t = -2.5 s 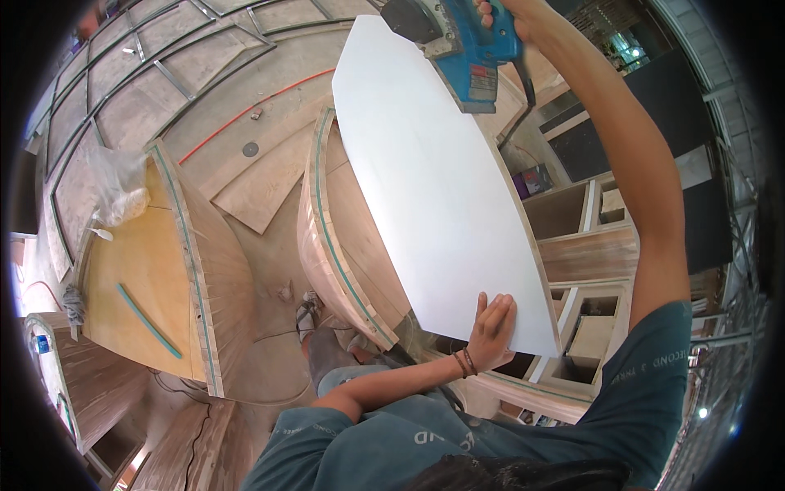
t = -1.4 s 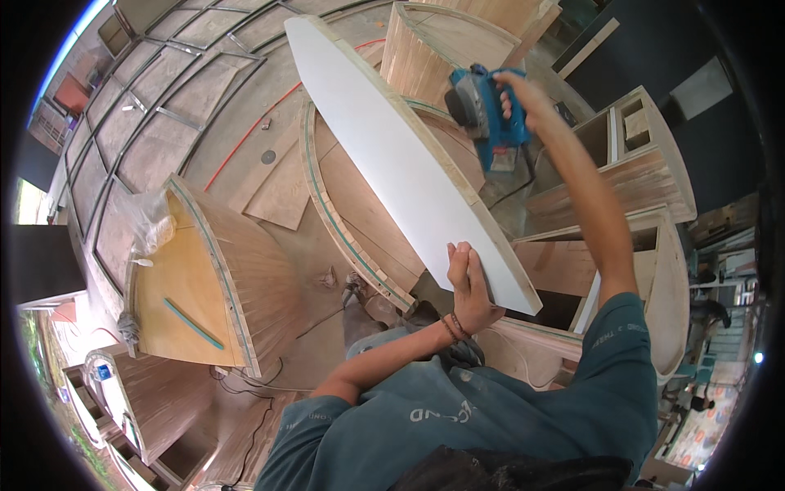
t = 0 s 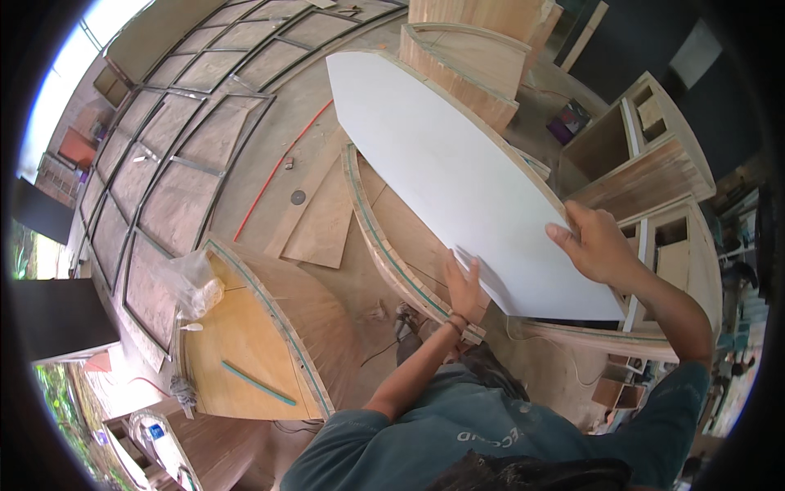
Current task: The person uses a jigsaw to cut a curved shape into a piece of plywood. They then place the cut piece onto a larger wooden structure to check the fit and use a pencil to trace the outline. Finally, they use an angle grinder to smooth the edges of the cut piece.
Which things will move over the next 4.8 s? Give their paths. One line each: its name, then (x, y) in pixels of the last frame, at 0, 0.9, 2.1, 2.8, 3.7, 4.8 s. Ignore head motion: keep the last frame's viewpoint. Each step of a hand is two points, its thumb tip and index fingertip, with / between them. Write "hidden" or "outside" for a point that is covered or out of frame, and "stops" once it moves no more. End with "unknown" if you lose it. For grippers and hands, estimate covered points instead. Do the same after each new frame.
curved plywood panel with one white face: (464, 190) (635, 320) outside outside outside outside
left hand: (476, 261)/(451, 251) (624, 187)/(636, 187) (615, 489)/outside outside outside outside
right hand: (552, 230)/(568, 228) (644, 438)/(669, 425) outside outside outside outside

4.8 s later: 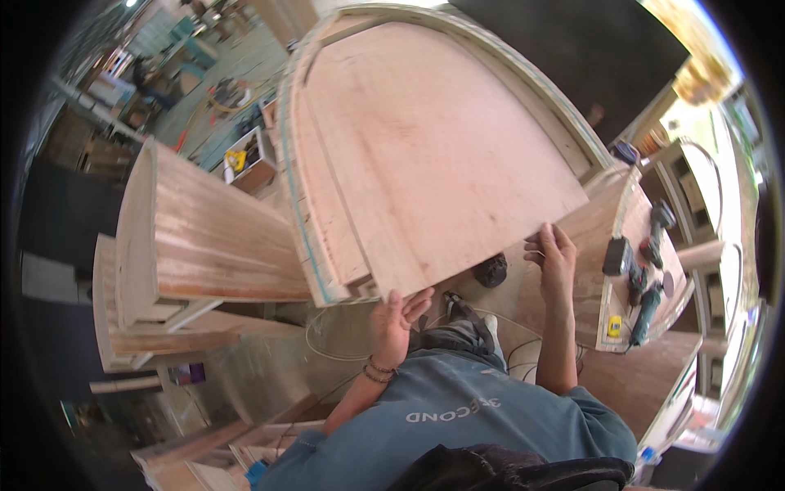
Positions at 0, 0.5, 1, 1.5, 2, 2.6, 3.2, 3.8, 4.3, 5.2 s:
curved plywood panel with one white face: (423, 147) (436, 142) (437, 132) (436, 129) (437, 125) (423, 130) (409, 134) (416, 139) (411, 140) (410, 132)
left hand: (391, 292)/(412, 283) (365, 273)/(381, 262) (351, 279)/(370, 269) (354, 276)/(368, 268) (353, 274)/(367, 269) (362, 275)/(375, 266) (379, 262)/(397, 258) stops
right hand: (546, 225)/(534, 231) (528, 204)/(518, 219) (559, 185)/(549, 198) (557, 184)/(548, 195) (560, 182)/(547, 197) (567, 184)/(554, 188) (567, 175)/(558, 178) stops

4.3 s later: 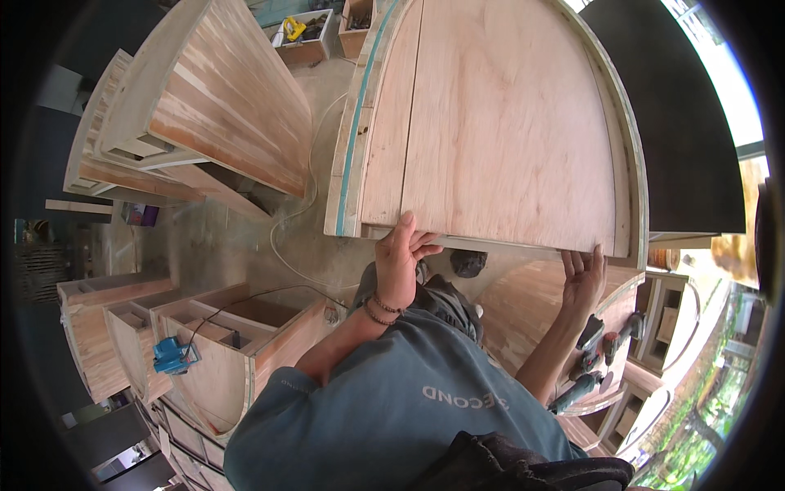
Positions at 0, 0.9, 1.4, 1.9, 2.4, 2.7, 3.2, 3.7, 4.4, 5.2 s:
curved plywood panel with one white face: (505, 120) (509, 113) (513, 120) (526, 123) (541, 136) (538, 134) (539, 135) (538, 149) (529, 145) (500, 130)
left hand: (403, 214)/(426, 225) (408, 215)/(424, 221) (405, 216)/(427, 219) (383, 221)/(394, 213) (370, 214)/(368, 205) (367, 215)/(365, 204) (368, 216)/(364, 204) (369, 214)/(365, 207) (373, 229)/(367, 220) (271, 219)/(291, 218)
right hand: (600, 247)/(593, 243) (601, 247)/(594, 242) (600, 249)/(593, 244) (604, 252)/(590, 245) (597, 252)/(575, 255) (596, 251)/(573, 256) (595, 251)/(574, 259) (597, 254)/(574, 256) (597, 254)/(580, 254) (573, 259)/(558, 265)

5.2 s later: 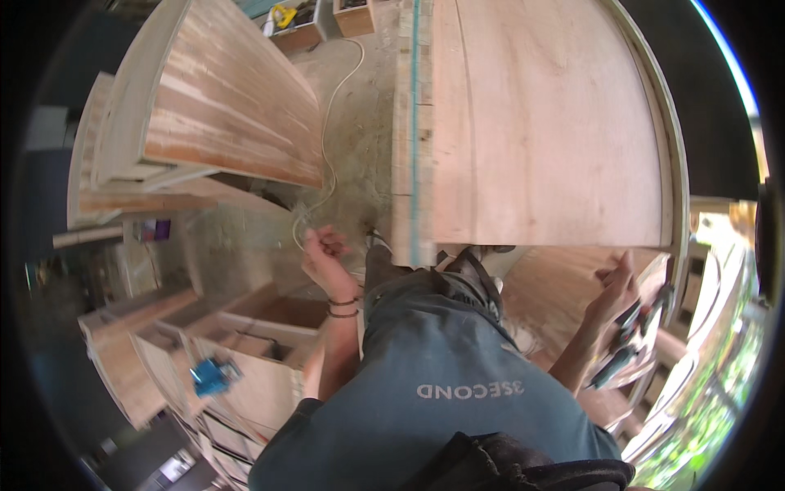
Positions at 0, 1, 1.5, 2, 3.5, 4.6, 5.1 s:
curved plywood panel with one white face: (552, 117) (549, 107) (555, 129) (515, 202) (482, 190) (477, 90) (514, 94)
left hand: (308, 231)/(330, 227) (349, 5)/(359, 12) outside outside outside outside outside
right hand: (627, 257)/(611, 259) (613, 251)/(614, 262) (616, 280)/(605, 297) (608, 334)/(583, 355) (606, 323)/(575, 359) (564, 294)/(548, 328) (542, 274)/(525, 299)

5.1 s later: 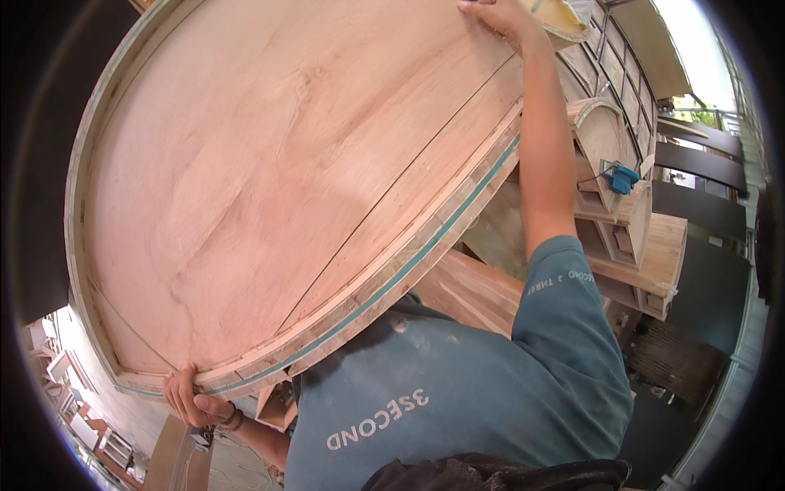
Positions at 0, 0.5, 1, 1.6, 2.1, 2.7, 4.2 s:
curved plywood panel with one white face: (282, 153) (283, 141) (287, 146) (274, 210) (265, 201) (272, 143) (162, 208)
left hand: (196, 395)/(185, 366) (195, 396)/(185, 368) (198, 399)/(184, 371) (201, 392)/(188, 365) (200, 389)/(187, 361) (198, 397)/(186, 367) (153, 389)/(136, 356)
right hand: (459, 5)/(471, 9) (452, 8)/(467, 15) (460, 10)/(471, 16) (471, 0)/(477, 1) (469, 2)/(478, 3) (454, 6)/(466, 10) (231, 155)/(250, 111)

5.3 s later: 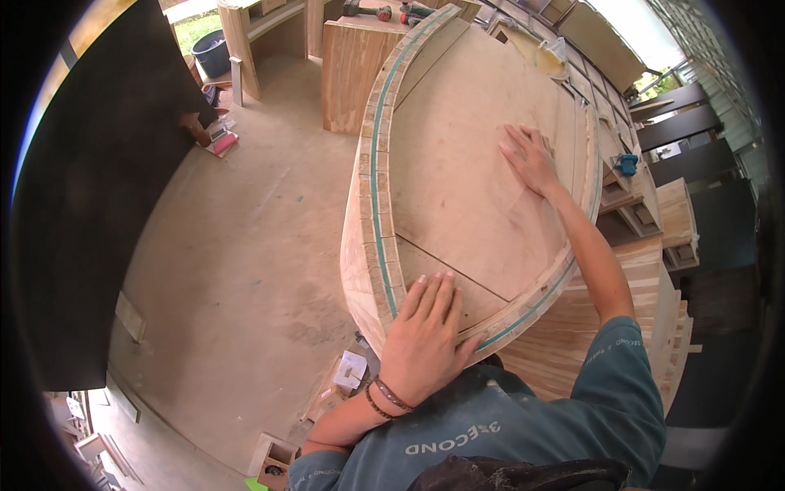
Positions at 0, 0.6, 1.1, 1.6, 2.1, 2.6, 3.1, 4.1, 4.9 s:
dark green pencil: hidden hidden hidden (617, 189) (539, 242) hidden hidden (423, 190) (389, 140)
left hand: (479, 335)/(456, 288) (458, 321)/(454, 294) (450, 324)/(437, 317) (432, 322)/(422, 298) (414, 326)/(416, 313) (608, 249)/(595, 260) (495, 289)/(500, 281) (349, 92)/(352, 92) (413, 56)/(414, 81)
right hand: (505, 149)/(510, 128) (497, 149)/(496, 131) (686, 218)/(684, 195) (586, 195)/(589, 178) (517, 237)/(505, 222) unknown

